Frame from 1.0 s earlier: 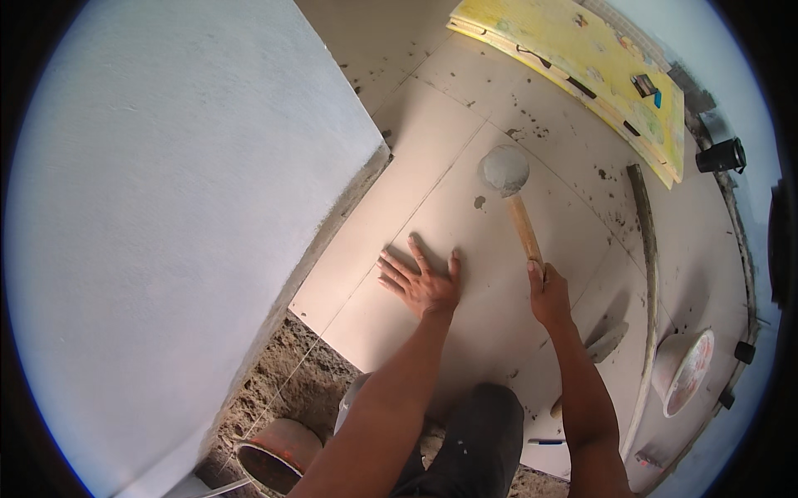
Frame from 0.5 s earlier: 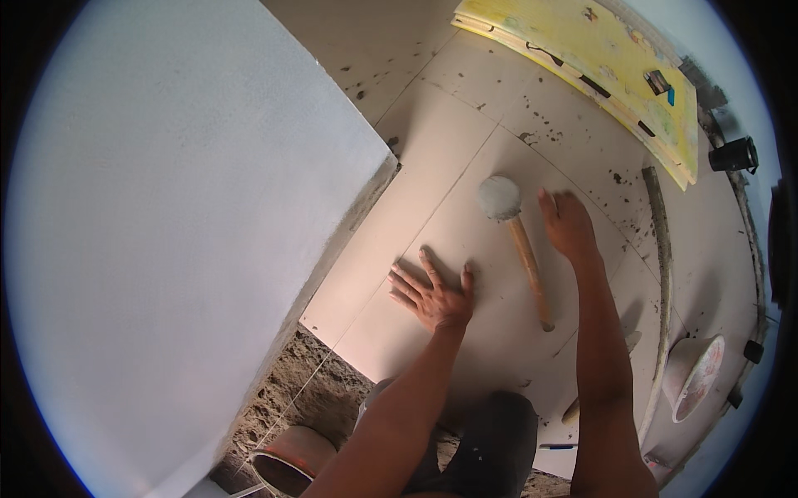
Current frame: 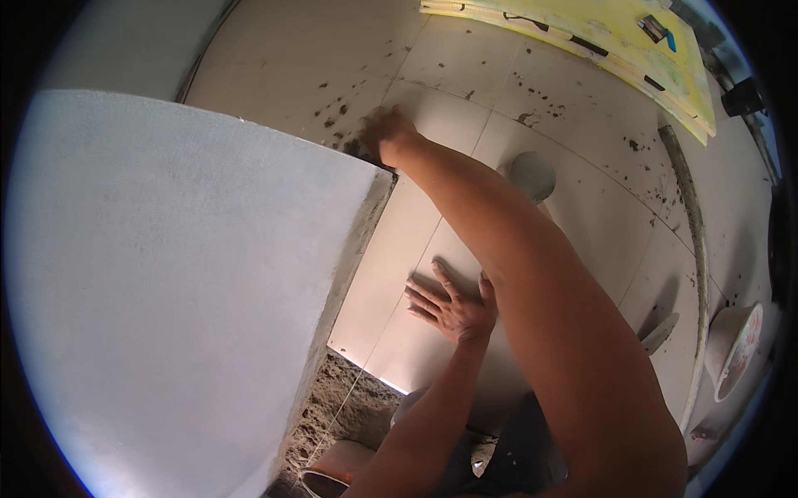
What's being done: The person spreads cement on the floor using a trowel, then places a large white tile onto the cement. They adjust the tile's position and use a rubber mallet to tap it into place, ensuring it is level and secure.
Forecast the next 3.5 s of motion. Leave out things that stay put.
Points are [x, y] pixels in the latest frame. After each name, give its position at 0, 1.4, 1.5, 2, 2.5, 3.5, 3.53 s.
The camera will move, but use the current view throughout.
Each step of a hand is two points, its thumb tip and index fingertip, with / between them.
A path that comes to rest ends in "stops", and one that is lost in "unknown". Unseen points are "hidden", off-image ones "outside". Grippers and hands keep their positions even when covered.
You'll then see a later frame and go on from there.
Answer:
rubber mallet with wooden handle: [539, 199] [525, 211] [527, 206] [538, 188] [540, 225] [539, 205] [550, 214]
right hand: [375, 144]/[369, 134] [556, 279]/[573, 272] [571, 265]/[589, 258] [585, 233]/[607, 228] [557, 290]/[575, 289] [551, 302]/[566, 301] [554, 310]/[569, 309]

